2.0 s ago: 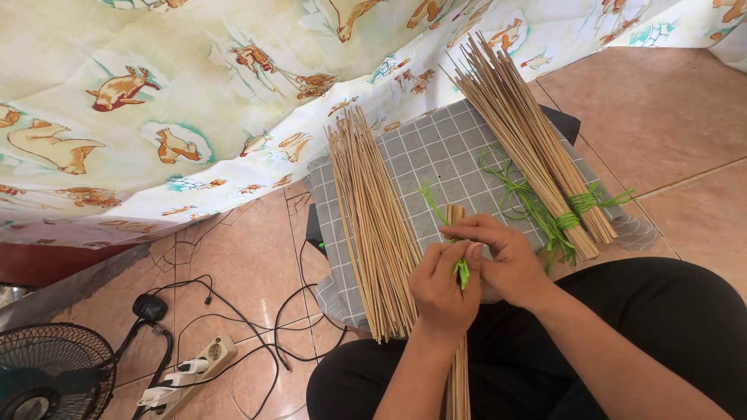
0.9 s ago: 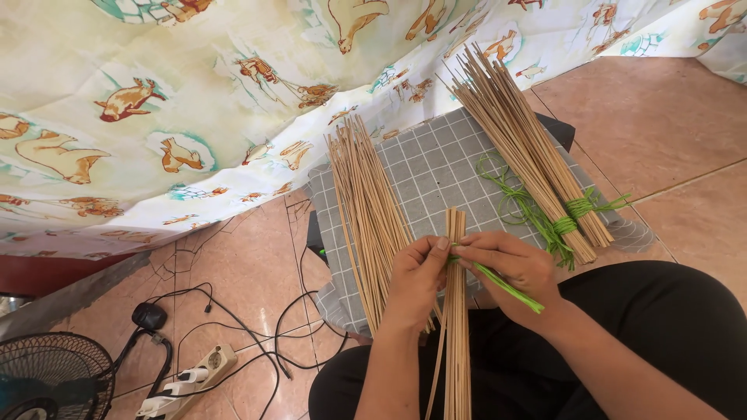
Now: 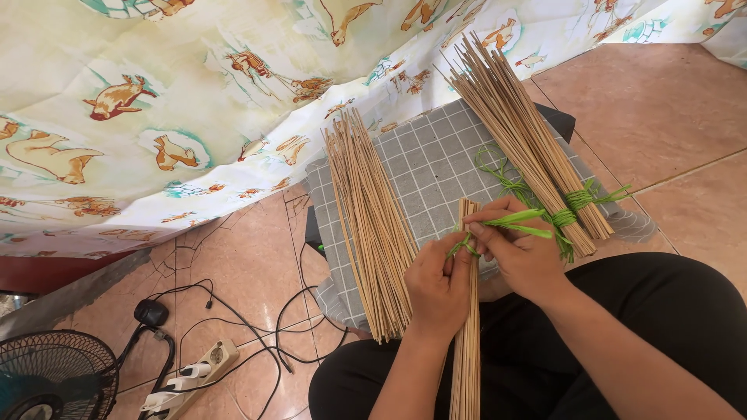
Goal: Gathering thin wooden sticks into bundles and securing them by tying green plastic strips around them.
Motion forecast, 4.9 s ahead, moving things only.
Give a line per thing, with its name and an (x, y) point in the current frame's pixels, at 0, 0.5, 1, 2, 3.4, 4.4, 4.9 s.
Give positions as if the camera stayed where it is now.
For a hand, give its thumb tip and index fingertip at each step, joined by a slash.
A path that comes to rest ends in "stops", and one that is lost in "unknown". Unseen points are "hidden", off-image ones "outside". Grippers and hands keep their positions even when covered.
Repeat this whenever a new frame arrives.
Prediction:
bundle of thin wooden sticks: (467, 350) (460, 350) (461, 352) (461, 355) (453, 359) (615, 149) (524, 136)
green plastic strip: (470, 239) (461, 238) (464, 250) (457, 253) (451, 252) (730, 304) (591, 242)
left hand: (465, 243)/(467, 237) (452, 241)/(454, 237) (459, 261)/(460, 256) (458, 247)/(465, 250) (425, 230)/(428, 210) (361, 226)/(356, 217) (377, 247)/(346, 240)
right hand: (471, 223)/(466, 217) (471, 247)/(552, 195) (477, 236)/(476, 238) (471, 248)/(468, 249) (483, 282)/(455, 268) (658, 232)/(683, 195) (552, 187)/(566, 155)

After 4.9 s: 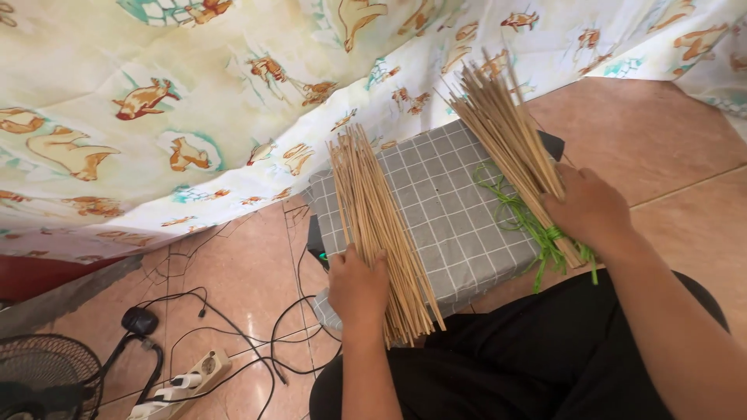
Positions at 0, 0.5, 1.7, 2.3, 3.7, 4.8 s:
green plastic strip: (586, 251) (576, 217) stops
bundle of thin wooden sticks: (377, 231) (375, 235) (417, 231) (425, 228) (330, 148) (367, 138)
left hand: (381, 252)/(351, 245) (364, 252)/(343, 251) (413, 263)/(408, 254) (428, 252)/(424, 250) (415, 208)/(409, 211) (435, 211)/(433, 219)
right hand: (549, 198)/(561, 168) (469, 270)/(477, 234) (443, 302)/(450, 253) (450, 311)/(445, 260) (459, 290)/(454, 257) (442, 291)/(438, 256)

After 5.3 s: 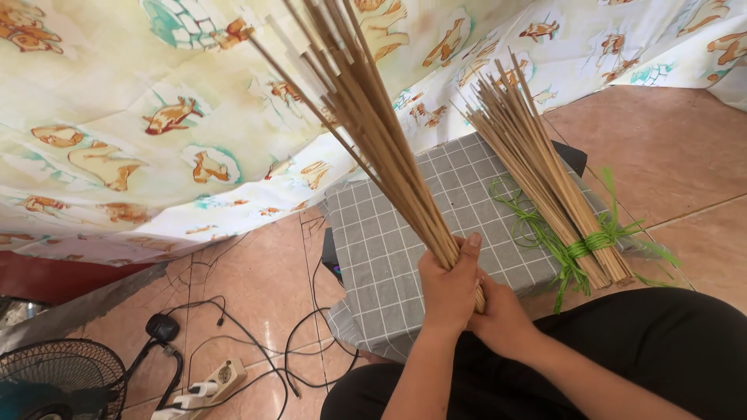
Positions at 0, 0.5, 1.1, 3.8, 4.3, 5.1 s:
bundle of thin wooden sticks: (391, 163) (351, 179) (340, 196) (429, 146) (361, 163) (345, 165)
green plastic strip: hidden hidden (500, 205) (505, 262) (475, 263) (443, 259)
left hand: (476, 241)/(470, 255) (455, 257)/(456, 261) (427, 240)/(440, 257) (429, 254)/(411, 265) (393, 234)/(388, 257) (412, 238)/(412, 247)
right hand: (460, 321)/(456, 287) (465, 320)/(459, 276) (514, 232)/(512, 234) unknown

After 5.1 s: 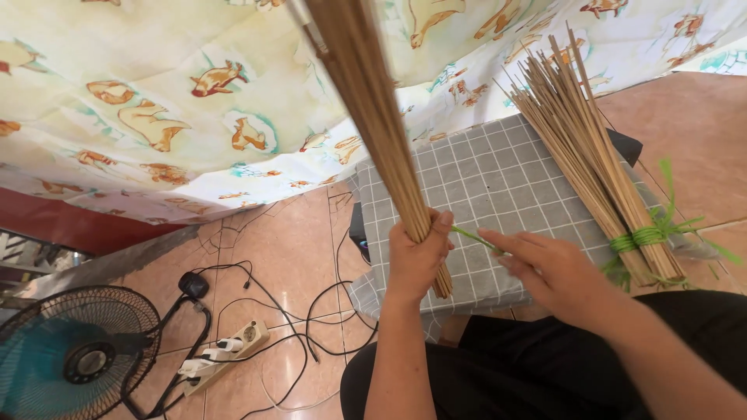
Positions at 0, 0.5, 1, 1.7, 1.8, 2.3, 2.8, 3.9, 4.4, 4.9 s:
bundle of thin wooden sticks: (383, 134) (357, 163) (404, 169) (401, 267) (398, 275) (442, 284) (448, 277) (462, 292) (448, 286) (417, 282)
green plastic strip: (476, 238) (526, 210) (527, 217) (527, 224) (519, 226) (559, 218) (543, 247) (541, 247) (522, 246) (512, 245)
left hand: (446, 215)/(445, 223) (451, 207)/(455, 217) (509, 223)/(507, 235) (491, 293)/(502, 242) (488, 289)/(493, 264) (519, 273)/(509, 248) (525, 274)/(508, 275) (569, 297)/(521, 280) (525, 279)/(518, 272) (491, 250)/(487, 247)
right hand: (508, 269)/(485, 233) (500, 265)/(490, 243) (497, 297)/(491, 286) (519, 297)/(527, 270) (519, 299)/(522, 272) (644, 226)/(517, 228) (563, 249)/(552, 233) (554, 248)/(542, 240) (588, 209)/(574, 152) (572, 337)/(573, 320)

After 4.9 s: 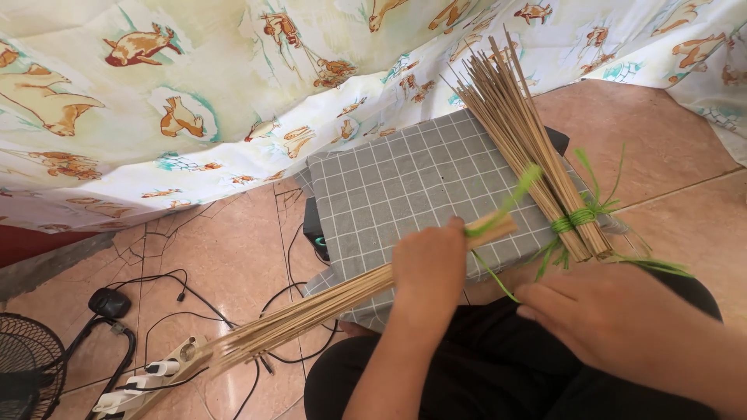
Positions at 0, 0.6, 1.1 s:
bundle of thin wooden sticks: (379, 280) (379, 282) (396, 294)
green plastic strip: (472, 236) (478, 239) (498, 266)
left hand: (450, 242)/(447, 240) (453, 252)/(448, 251) (478, 273)/(470, 268)
right hand: (532, 317)/(531, 301) (500, 304)/(509, 306) (528, 281)/(506, 280)

